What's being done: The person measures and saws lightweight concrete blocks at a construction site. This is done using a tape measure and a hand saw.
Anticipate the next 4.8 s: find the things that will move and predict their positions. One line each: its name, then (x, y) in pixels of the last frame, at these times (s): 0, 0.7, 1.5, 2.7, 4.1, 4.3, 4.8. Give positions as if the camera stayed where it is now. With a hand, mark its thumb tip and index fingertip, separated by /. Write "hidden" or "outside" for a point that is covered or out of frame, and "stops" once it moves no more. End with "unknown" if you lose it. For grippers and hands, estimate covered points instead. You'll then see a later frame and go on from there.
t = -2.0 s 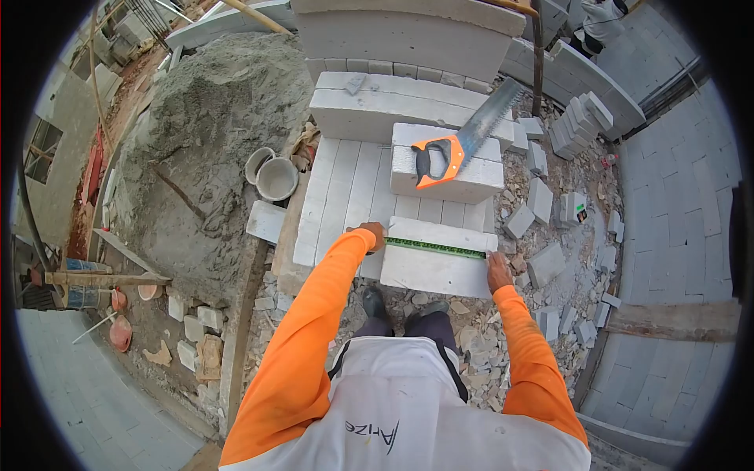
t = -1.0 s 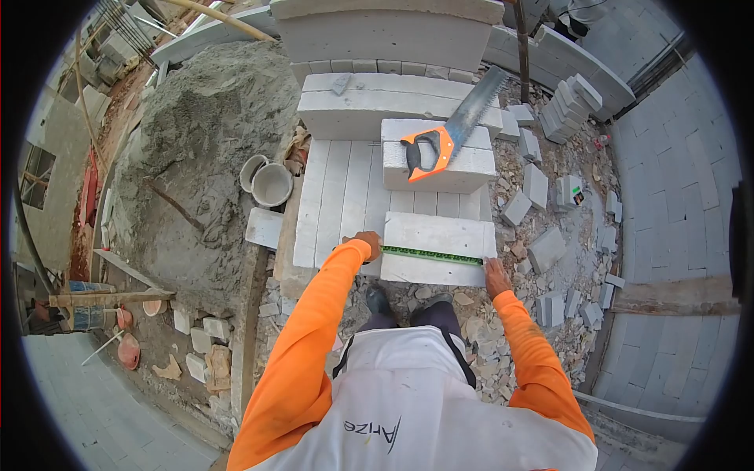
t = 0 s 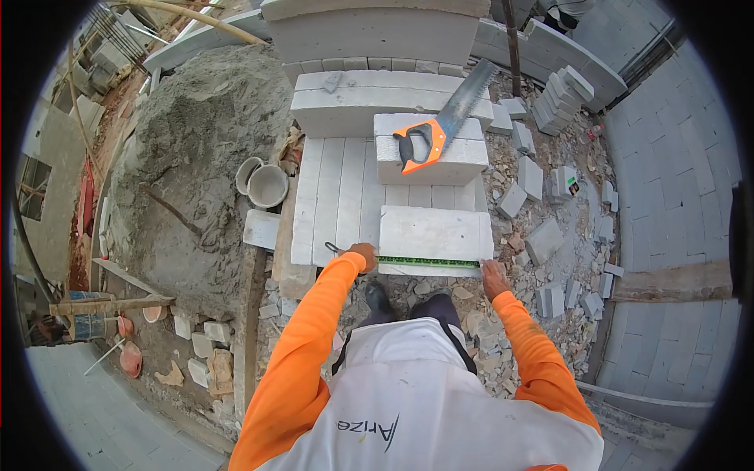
black tape measure with green tape: (421, 261) (421, 271) (359, 285) (333, 225) stops
hand saw with orange handle: (449, 120) (449, 120) (449, 120) (551, 250) (511, 278) (508, 275) (502, 272)
white lightweight concrete block: (435, 241) (435, 241) (435, 241) (435, 243) (445, 224) stops
left hand: (374, 260)/(374, 259) (373, 269)/(373, 267) (355, 290)/(359, 286) (422, 283)/(390, 242) (419, 221)/(393, 233) stops
right hand: (485, 273)/(483, 261) (483, 284)/(481, 271) (384, 280)/(380, 274) (532, 290)/(533, 295) (507, 320)/(513, 312) (504, 317)/(509, 308) (499, 316)/(505, 306)

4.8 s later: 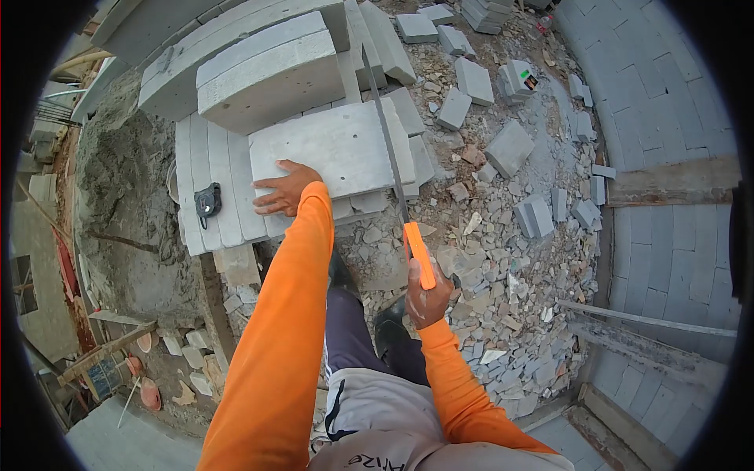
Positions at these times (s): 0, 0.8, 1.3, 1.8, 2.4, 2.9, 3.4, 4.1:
hand saw with orange handle: (399, 194) (399, 195) (398, 197) (397, 185) (402, 206) (396, 184) (395, 168) (395, 170)
right hand: (413, 264)/(422, 247) (410, 258)/(419, 243) (410, 260)/(419, 244) (406, 250)/(416, 235) (412, 270)/(423, 255) (407, 248)/(415, 233) (404, 232)/(412, 217) (409, 233)/(416, 219)

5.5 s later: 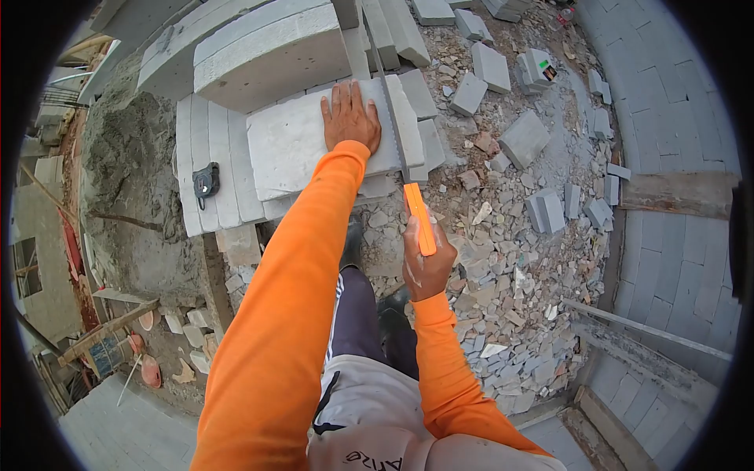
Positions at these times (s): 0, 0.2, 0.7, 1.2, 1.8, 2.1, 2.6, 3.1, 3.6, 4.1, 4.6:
hand saw with orange handle: (403, 159) (404, 178) (402, 164) (400, 152) (411, 206) (401, 158) (411, 195) (401, 157) (409, 180) (412, 193) (415, 211)
right hand: (414, 228)/(422, 212) (411, 239)/(421, 223) (416, 234)/(424, 218) (414, 226)/(421, 210) (424, 277)/(434, 260) (417, 237)/(424, 221) (425, 268)/(433, 254) (414, 213)/(420, 198) (420, 260)/(429, 244) (430, 274)/(436, 259) (429, 289)/(436, 272)

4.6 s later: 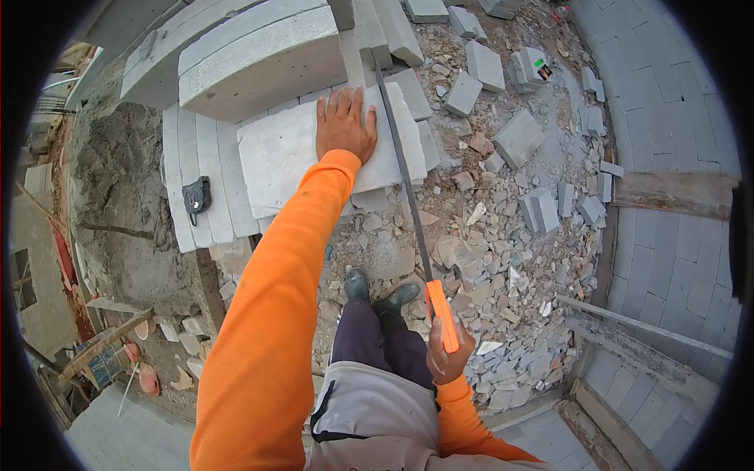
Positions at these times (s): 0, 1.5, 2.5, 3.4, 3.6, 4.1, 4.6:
hand saw with orange handle: (419, 231) (412, 207) (403, 165) (406, 175) (420, 249) (420, 243) (419, 232)
right hand: (435, 310)/(441, 293) (427, 282)/(433, 265) (418, 234)/(423, 219) (422, 249)/(427, 233) (433, 315)/(441, 298) (437, 316)/(444, 297) (437, 304)/(444, 287)

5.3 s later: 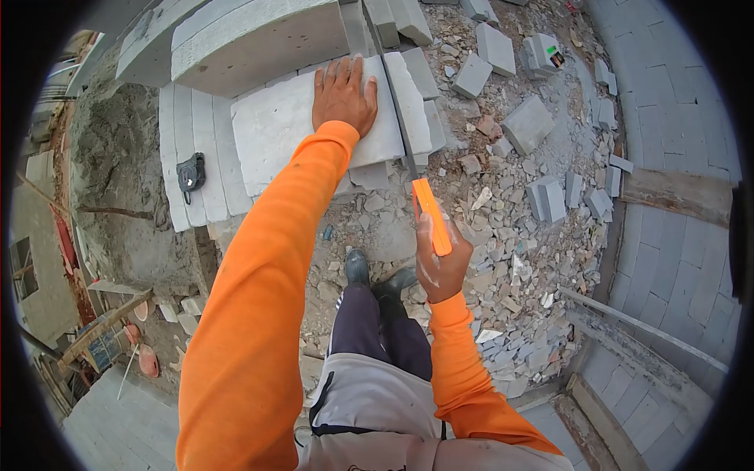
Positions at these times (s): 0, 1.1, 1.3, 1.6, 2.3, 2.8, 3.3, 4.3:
hand saw with orange handle: (409, 153) (409, 159) (407, 174) (401, 192) (403, 254) (402, 258) (403, 254) (402, 235)
left hand: (374, 83)/(358, 59) (373, 79)/(356, 55) (374, 86)/(359, 62) (374, 97)/(360, 71) stops
right hand: (425, 237)/(432, 220) (419, 219)/(422, 208) (414, 232)/(417, 221) (404, 250)/(409, 234) (406, 324)/(416, 308) (404, 333)/(415, 318) (405, 326)/(416, 309) (407, 307)/(415, 292)

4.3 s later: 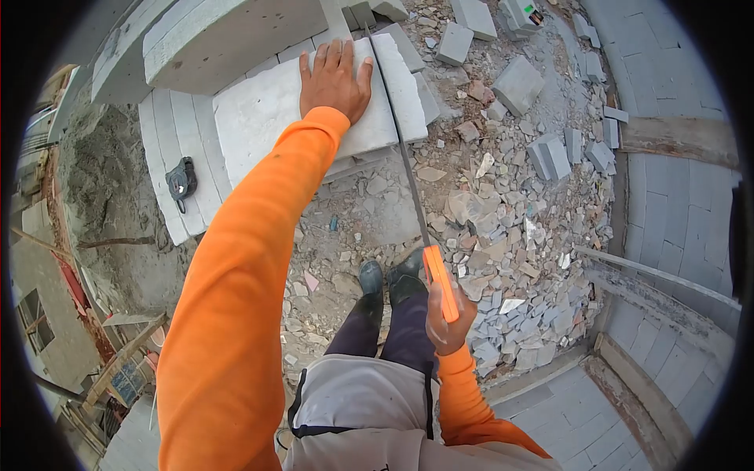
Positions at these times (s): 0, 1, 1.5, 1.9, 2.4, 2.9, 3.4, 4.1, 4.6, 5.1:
hand saw with orange handle: (416, 200) (406, 152) (404, 137) (408, 148) (425, 190) (436, 174) (412, 136) (401, 120) (399, 110) (441, 157)
white lightweight concrete block: (295, 110) (294, 109) (294, 107) (295, 106) (295, 105) (303, 106) (315, 95) (315, 92) (297, 102) (279, 109)
right hand: (434, 279)/(440, 261) (428, 230)/(433, 213) (426, 218)/(432, 200) (430, 223)/(435, 205) (449, 260)/(450, 249) (456, 251)/(461, 236) (437, 195)/(437, 181) (429, 178)/(430, 164) (429, 181)/(429, 169) (479, 238)/(475, 234)

